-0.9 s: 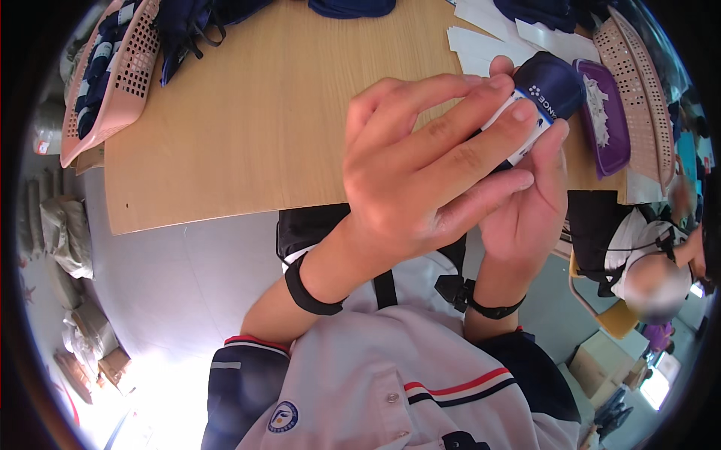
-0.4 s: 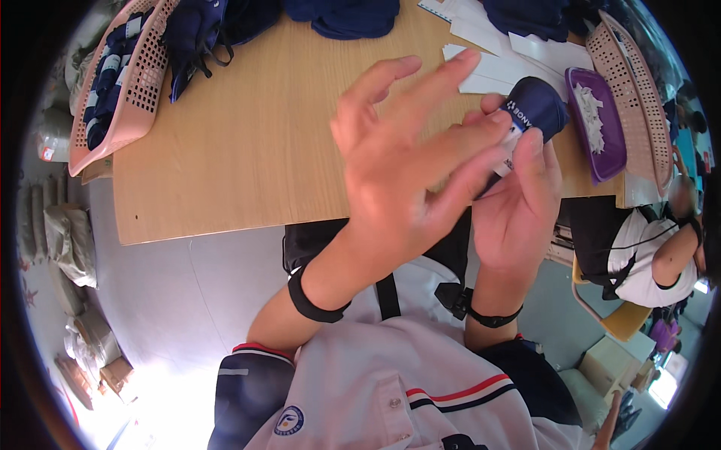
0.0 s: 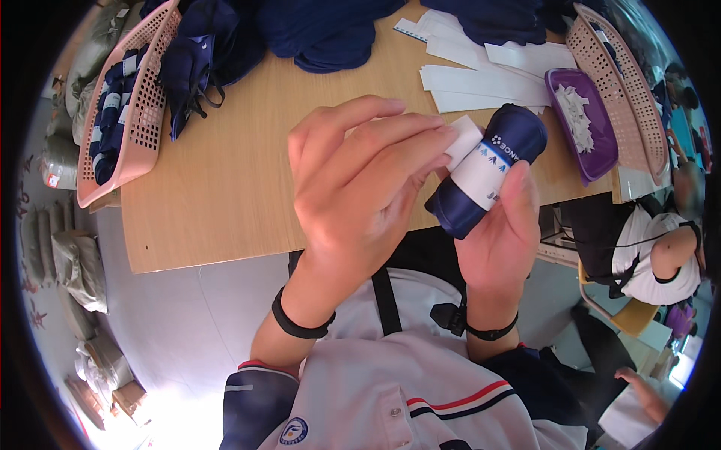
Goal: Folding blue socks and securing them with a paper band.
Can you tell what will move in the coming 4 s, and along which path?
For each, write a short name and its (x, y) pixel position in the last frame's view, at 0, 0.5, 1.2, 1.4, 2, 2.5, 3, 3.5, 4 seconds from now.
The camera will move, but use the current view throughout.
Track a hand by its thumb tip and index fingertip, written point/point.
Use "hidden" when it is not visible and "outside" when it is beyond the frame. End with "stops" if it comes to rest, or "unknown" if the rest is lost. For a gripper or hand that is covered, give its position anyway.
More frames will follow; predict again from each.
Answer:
rolled blue socks with paper band: (487, 171) (491, 167) (495, 169) (506, 173) (507, 178) (554, 164) (611, 205) (591, 249) (462, 292)
small white adhesive backing strip: hidden hidden hidden hidden hidden (535, 245) (559, 151) hidden hidden
left hand: (426, 150)/(438, 133) (433, 141)/(453, 128) (432, 140)/(452, 127) (432, 141)/(457, 133) (434, 149)/(461, 143) (518, 213)/(510, 223) (535, 140)/(550, 137) (583, 248)/(609, 241) (421, 270)/(463, 243)
right hand: (519, 164)/(493, 125) (534, 153)/(487, 119) (536, 173)/(501, 122) (552, 190)/(517, 128) (534, 188)/(510, 127) (573, 183)/(539, 123) (636, 208)/(619, 159) (600, 233)/(569, 183) (441, 262)/(387, 217)

